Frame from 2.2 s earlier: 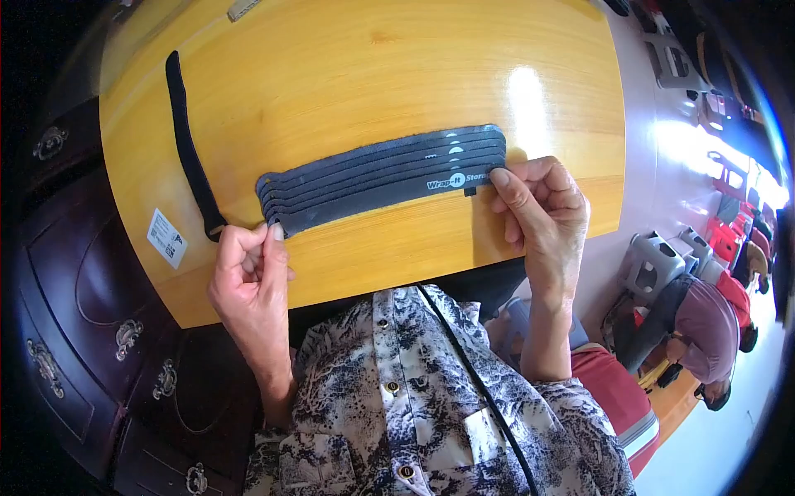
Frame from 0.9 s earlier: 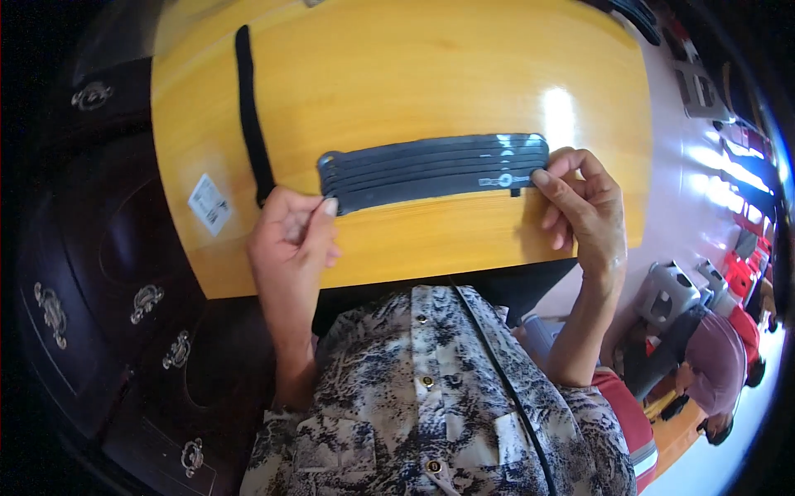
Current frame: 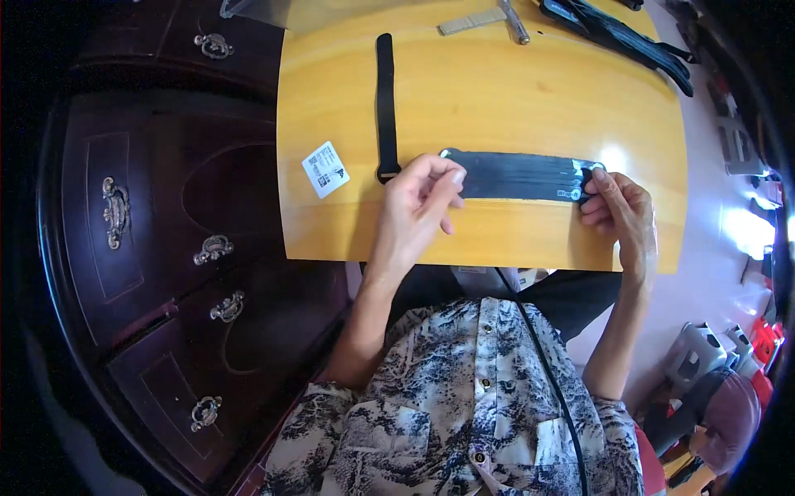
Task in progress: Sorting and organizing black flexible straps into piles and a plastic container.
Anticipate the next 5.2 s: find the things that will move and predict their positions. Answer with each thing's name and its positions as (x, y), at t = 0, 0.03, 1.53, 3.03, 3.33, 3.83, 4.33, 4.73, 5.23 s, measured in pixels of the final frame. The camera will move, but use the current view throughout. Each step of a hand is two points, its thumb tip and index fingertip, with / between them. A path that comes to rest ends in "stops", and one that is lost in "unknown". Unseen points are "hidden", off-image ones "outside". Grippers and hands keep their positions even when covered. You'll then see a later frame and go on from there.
black strap with white logo: (385, 107) (385, 107) (438, 136) (435, 136) (431, 137) (421, 137) (421, 136) (422, 133) (429, 132)
left hand: (454, 172)/(458, 171) (450, 173)/(459, 170) (417, 215)/(414, 201) (415, 213)/(407, 200) (408, 213)/(403, 197) (409, 210)/(403, 197) (407, 211)/(403, 197) (408, 210)/(402, 198) (405, 204)/(400, 192)
right hand: (601, 168)/(591, 192) (601, 168)/(591, 193) (435, 220)/(437, 206) (430, 212)/(430, 204) (428, 210)/(430, 202) (426, 211)/(428, 203) (425, 210)/(429, 201) (418, 212)/(428, 199) (421, 205)/(427, 196)

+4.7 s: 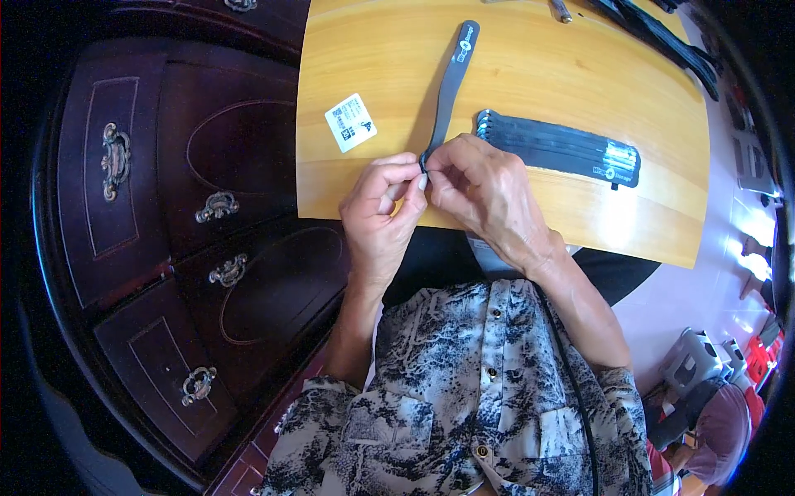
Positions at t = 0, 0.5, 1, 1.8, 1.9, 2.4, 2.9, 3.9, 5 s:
black strap with white logo: (447, 97) (454, 98) (455, 99) (429, 124) (423, 114) (414, 119) (486, 249) (414, 64) (387, 79)
black strap with white logo: hidden hidden hidden hidden hidden hidden hidden (617, 197) (542, 212)
left hand: (422, 182)/(418, 169) (419, 176)/(415, 163) (429, 178)/(421, 169) (395, 168)/(415, 177) (405, 163)/(419, 168) (444, 151)/(459, 173) (434, 383)/(422, 381) (386, 128)/(388, 155) (478, 198)/(482, 186)
right hand: (435, 182)/(445, 170) (438, 176)/(444, 167) (435, 177)/(452, 178) (451, 179)/(457, 181) (449, 182)/(445, 166) (459, 146)/(452, 137) unknown

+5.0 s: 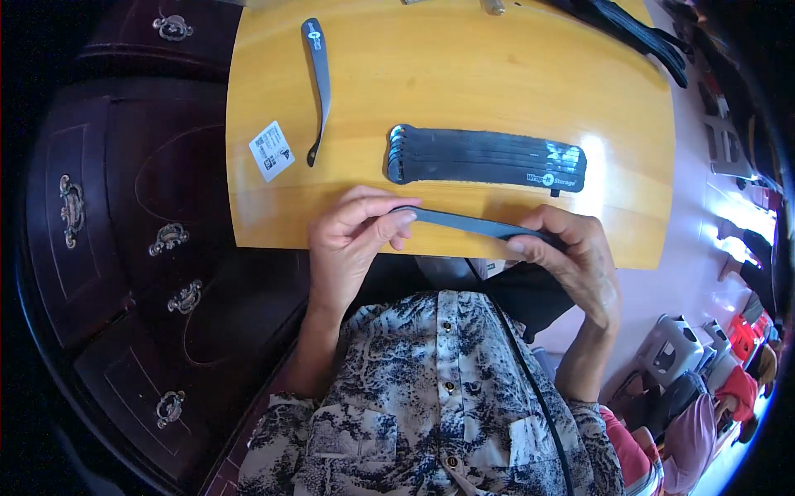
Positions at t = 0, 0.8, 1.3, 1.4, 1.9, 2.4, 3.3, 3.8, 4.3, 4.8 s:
black strap with white logo: (478, 226) (479, 233) (480, 211) (475, 208) (463, 201) (463, 198) (466, 198) (476, 196) stops
left hand: (406, 216)/(411, 202) (414, 248)/(398, 210) (383, 208)/(380, 194) (382, 203)/(379, 193) (379, 196)/(376, 188) (378, 195)/(373, 190) (373, 197)/(366, 195) stops
right hand: (513, 244)/(520, 241) (537, 254)/(546, 248) (570, 232)/(565, 231) (575, 224)/(570, 227) (586, 215)/(584, 221) (586, 212)/(587, 221) (583, 212)/(587, 220) (578, 209)/(584, 220) (576, 208)/(585, 220) (576, 202)/(590, 207)

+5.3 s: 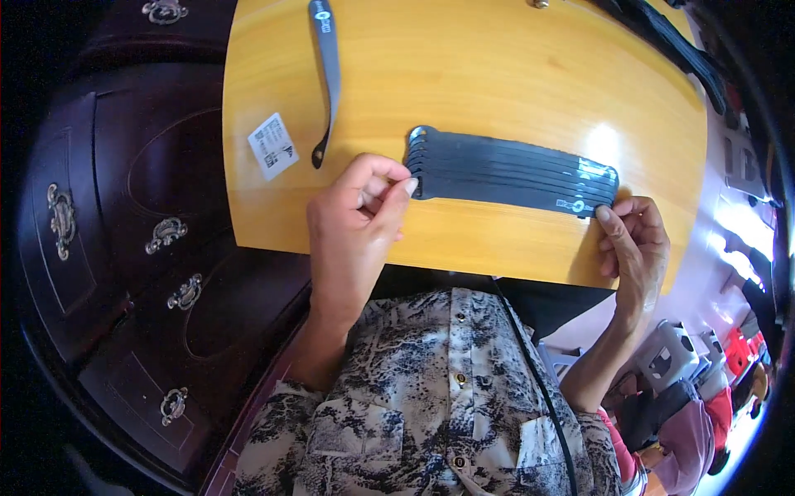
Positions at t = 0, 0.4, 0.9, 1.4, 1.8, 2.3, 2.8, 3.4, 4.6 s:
black strap with white logo: (332, 82) (332, 82) (332, 82) (339, 77) (360, 142) (473, 200) (514, 216) (502, 204) (504, 199)
left hand: (407, 183)/(402, 181) (455, 209)/(454, 198) (460, 191)/(451, 175) (335, 148)/(319, 129) (324, 207)/(322, 193) (366, 199)/(366, 186) (413, 210)/(420, 197) (411, 192)/(406, 186) (405, 189)/(396, 189)
right hand: (604, 210)/(616, 211) (579, 212)/(584, 215) (585, 185)/(580, 206) (530, 202)/(533, 228) (351, 190)/(337, 178) (562, 197)/(554, 180) (597, 232)/(592, 223) (609, 230)/(600, 228) (600, 218)/(600, 225)

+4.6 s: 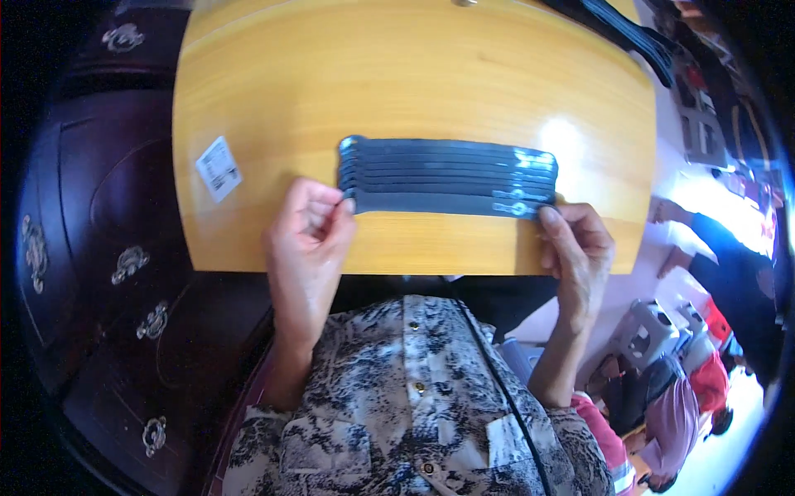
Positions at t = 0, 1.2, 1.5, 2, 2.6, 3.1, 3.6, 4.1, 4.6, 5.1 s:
overlapping stack of black straps: (447, 171) (447, 171) (447, 171) (447, 171) (447, 171) (468, 181) (474, 178) stops
black strap with white logo: (445, 203) (456, 206) (456, 206) (458, 206) (454, 200) (464, 211) (471, 199) stops
left hand: (348, 202)/(340, 204) (340, 204)/(328, 201) (342, 209)/(330, 203) (338, 207)/(325, 200) (383, 216)/(375, 211) (398, 222)/(384, 214) (384, 227)/(370, 223) (380, 230)/(370, 225) (373, 224)/(364, 221) (374, 221)/(364, 218)
right hand: (550, 211)/(551, 217) (546, 211)/(555, 222) (546, 210)/(556, 223) (547, 201)/(563, 214) (517, 222)/(519, 228) (556, 197)/(541, 219) (585, 198)/(575, 182) (583, 198)/(572, 183) stops

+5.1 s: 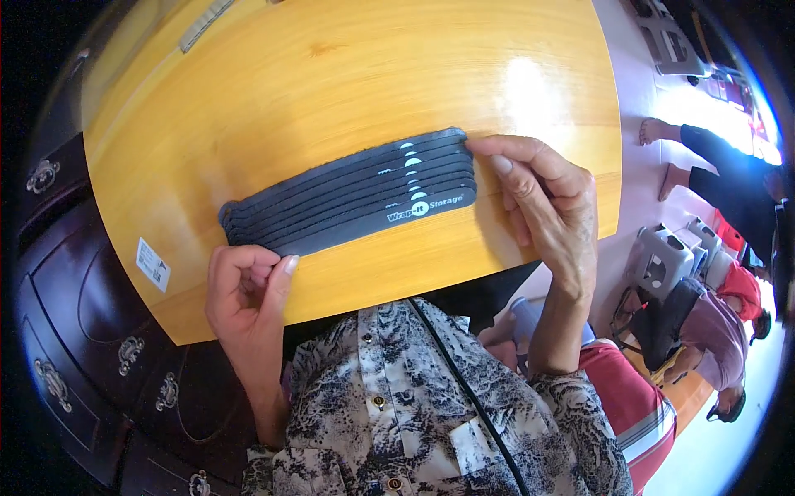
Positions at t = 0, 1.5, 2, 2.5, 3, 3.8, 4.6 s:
left hand: (287, 263)/(273, 267) (301, 238)/(284, 245) (298, 237)/(280, 242) (291, 247)/(275, 255) (287, 259)/(271, 263) (287, 263)/(271, 269) (271, 266)/(270, 259)
right hand: (498, 162)/(479, 148) (502, 155)/(485, 143) (487, 167)/(474, 144) (485, 171)/(474, 154) (487, 182)/(471, 161) (491, 186)/(479, 168) outside

